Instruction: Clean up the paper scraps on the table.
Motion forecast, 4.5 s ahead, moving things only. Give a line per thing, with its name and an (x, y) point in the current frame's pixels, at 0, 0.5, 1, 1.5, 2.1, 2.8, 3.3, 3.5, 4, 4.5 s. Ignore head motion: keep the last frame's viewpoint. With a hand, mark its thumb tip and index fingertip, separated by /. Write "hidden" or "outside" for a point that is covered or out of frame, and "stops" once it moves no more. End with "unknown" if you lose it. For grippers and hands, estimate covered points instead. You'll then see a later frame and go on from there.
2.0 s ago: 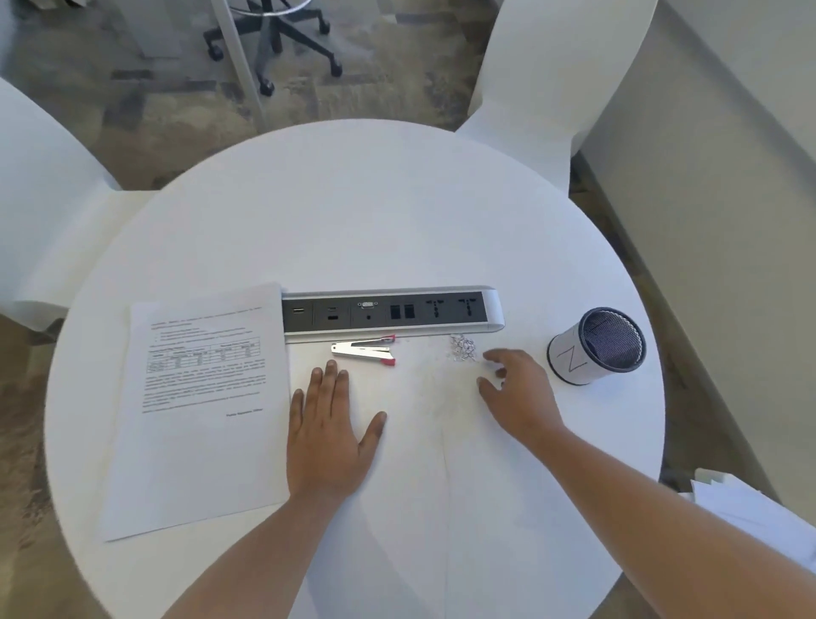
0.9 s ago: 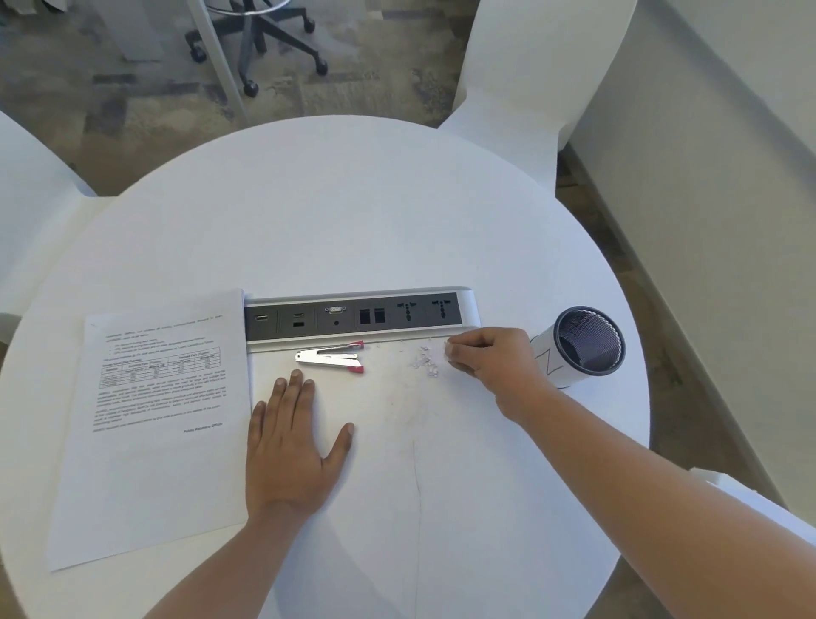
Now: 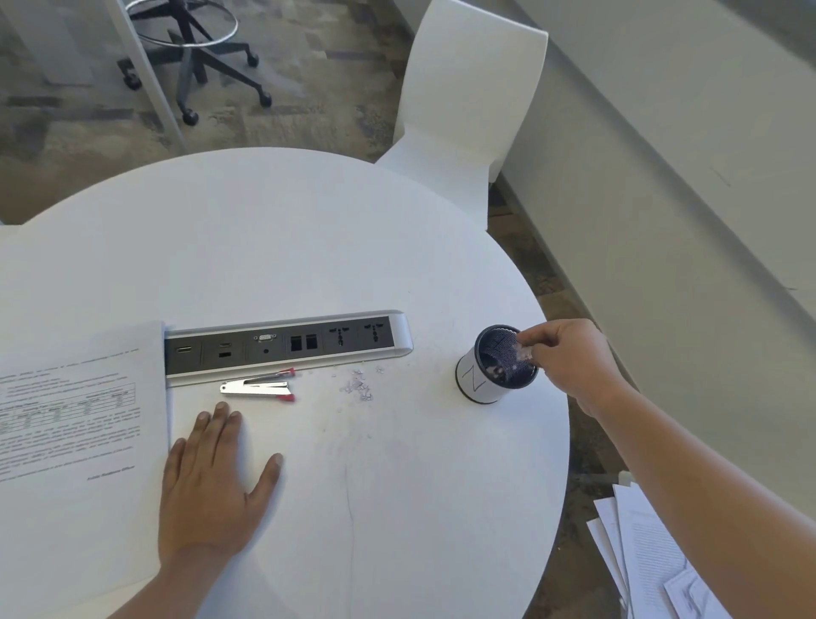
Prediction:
bunch of small paper scraps: (523, 352) (496, 368) stops
right hand: (540, 349)/(518, 341) (533, 347)/(515, 338) (526, 341)/(507, 335) (393, 416)/(436, 375) (334, 409)/(316, 384) (392, 388)/(373, 371) (365, 391)/(343, 380) (365, 418)/(345, 411) (354, 406)/(354, 407) (351, 411)/(352, 411)

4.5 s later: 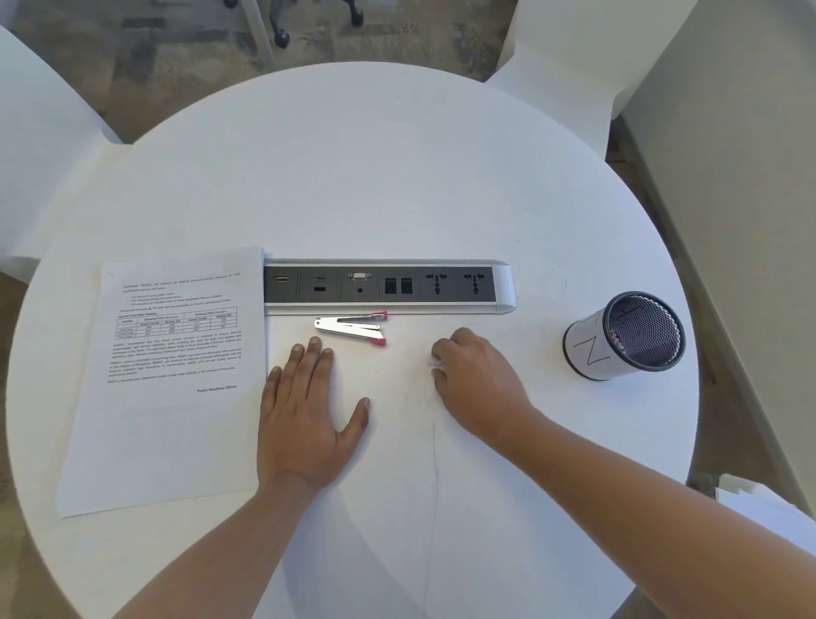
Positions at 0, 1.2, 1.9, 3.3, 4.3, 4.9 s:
right hand: (444, 366)/(444, 366) (673, 321)/(679, 317) (676, 326)/(646, 309) (482, 371)/(460, 370) (457, 384)/(455, 385) (461, 378)/(455, 377)

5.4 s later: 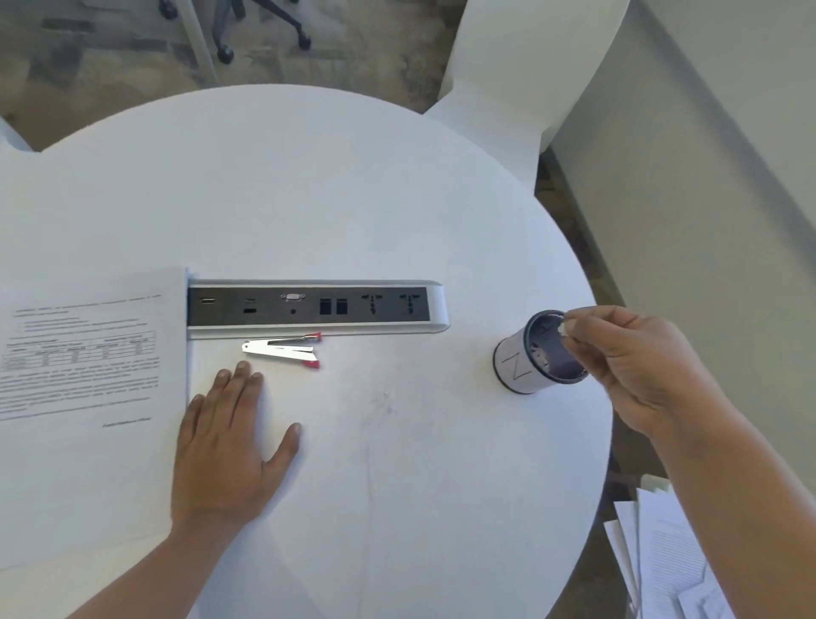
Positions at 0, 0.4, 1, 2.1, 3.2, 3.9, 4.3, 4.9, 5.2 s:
bunch of small paper scraps: (564, 328) (578, 338) hidden hidden hidden hidden hidden hidden hidden
right hand: (563, 326)/(571, 323) (592, 336)/(575, 329) (492, 399)/(479, 389) (392, 404)/(395, 412) (410, 413)/(393, 417) (573, 340)/(577, 332) (570, 347)/(571, 334) (425, 439)/(400, 433) (415, 434)/(387, 420)

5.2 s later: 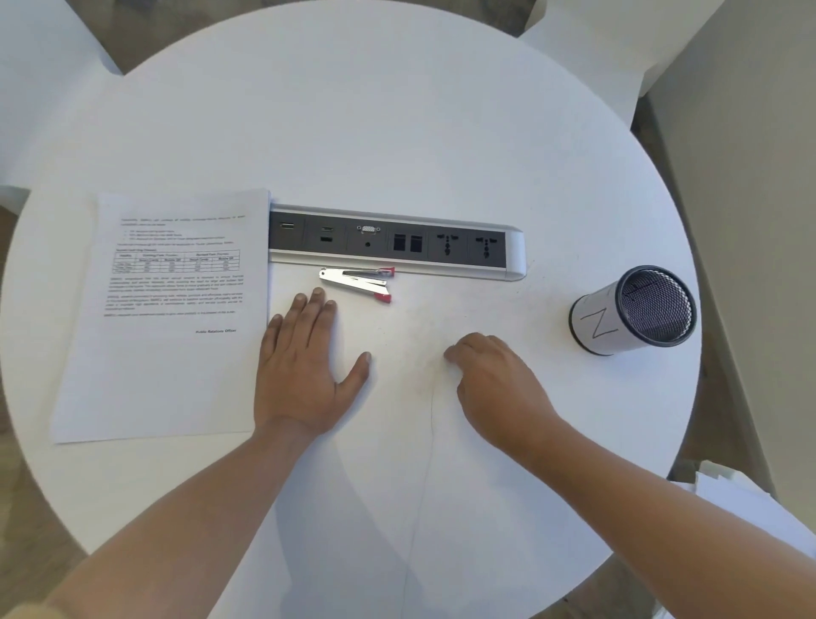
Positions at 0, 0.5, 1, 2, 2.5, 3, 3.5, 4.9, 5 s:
right hand: (481, 379)/(453, 362) (458, 355)/(456, 365) (462, 362)/(446, 363) (675, 291)/(658, 281) (465, 348)/(452, 349) (440, 344)/(436, 346) (447, 344)/(447, 351) (505, 337)/(493, 340) (467, 355)/(456, 359)

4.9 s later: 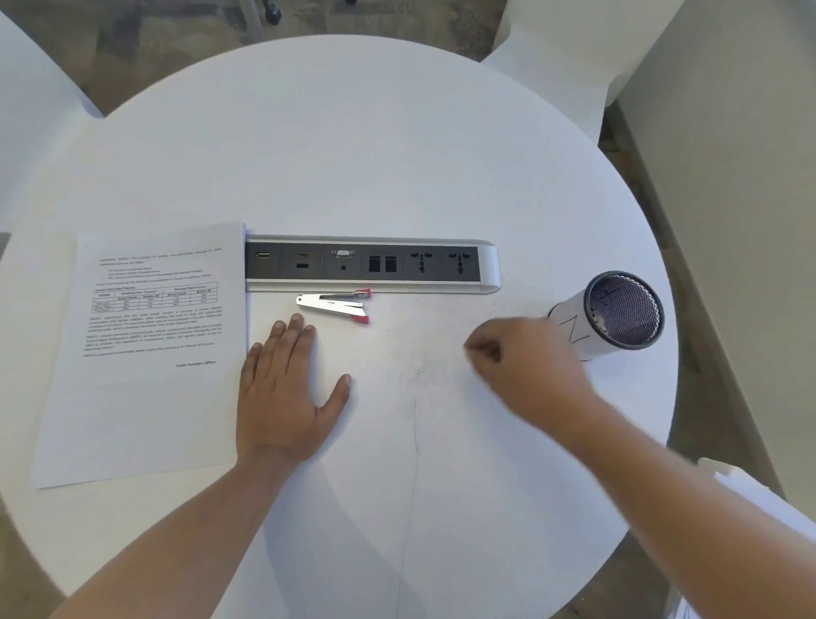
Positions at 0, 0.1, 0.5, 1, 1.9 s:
right hand: (478, 351)/(468, 355) (445, 371)/(435, 376) (438, 371)/(431, 378) (448, 357)/(456, 361) (659, 296)/(639, 297)

